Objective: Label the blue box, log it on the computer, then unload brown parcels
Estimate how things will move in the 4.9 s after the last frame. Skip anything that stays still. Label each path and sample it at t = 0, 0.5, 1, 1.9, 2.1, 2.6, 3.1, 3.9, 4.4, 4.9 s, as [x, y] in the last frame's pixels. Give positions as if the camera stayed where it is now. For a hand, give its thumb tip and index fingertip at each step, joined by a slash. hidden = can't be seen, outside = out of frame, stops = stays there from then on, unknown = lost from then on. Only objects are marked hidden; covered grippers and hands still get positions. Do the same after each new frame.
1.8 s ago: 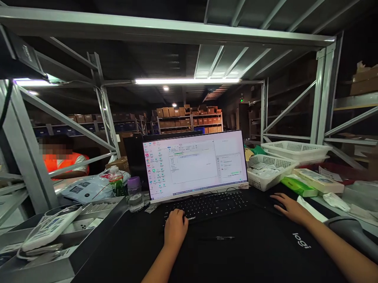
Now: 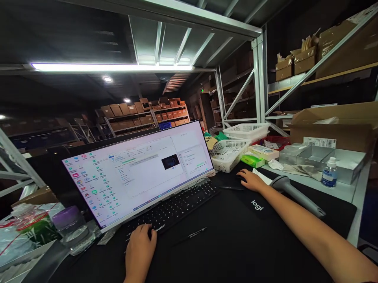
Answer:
black pen: [191, 236] [191, 236] [191, 236] [191, 236] [191, 236] [191, 236] [191, 236] [184, 226] [122, 223] hidden
left hand: [152, 228]/[150, 226] [151, 228]/[150, 226] [151, 228]/[150, 226] [152, 228]/[150, 226] [153, 229]/[150, 226] [154, 229]/[151, 225] [153, 228]/[151, 225] [178, 229]/[181, 228] [133, 231]/[130, 222] unknown

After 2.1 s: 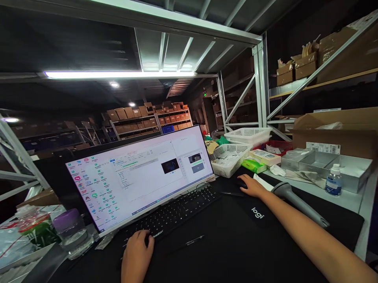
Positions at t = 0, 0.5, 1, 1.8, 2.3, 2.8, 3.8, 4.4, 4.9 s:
black pen: [188, 243] [188, 243] [188, 243] [182, 233] [121, 228] hidden hidden hidden hidden
left hand: [150, 235]/[148, 232] [151, 235]/[150, 231] [150, 235]/[149, 231] [176, 236]/[179, 235] [131, 237]/[128, 227] unknown

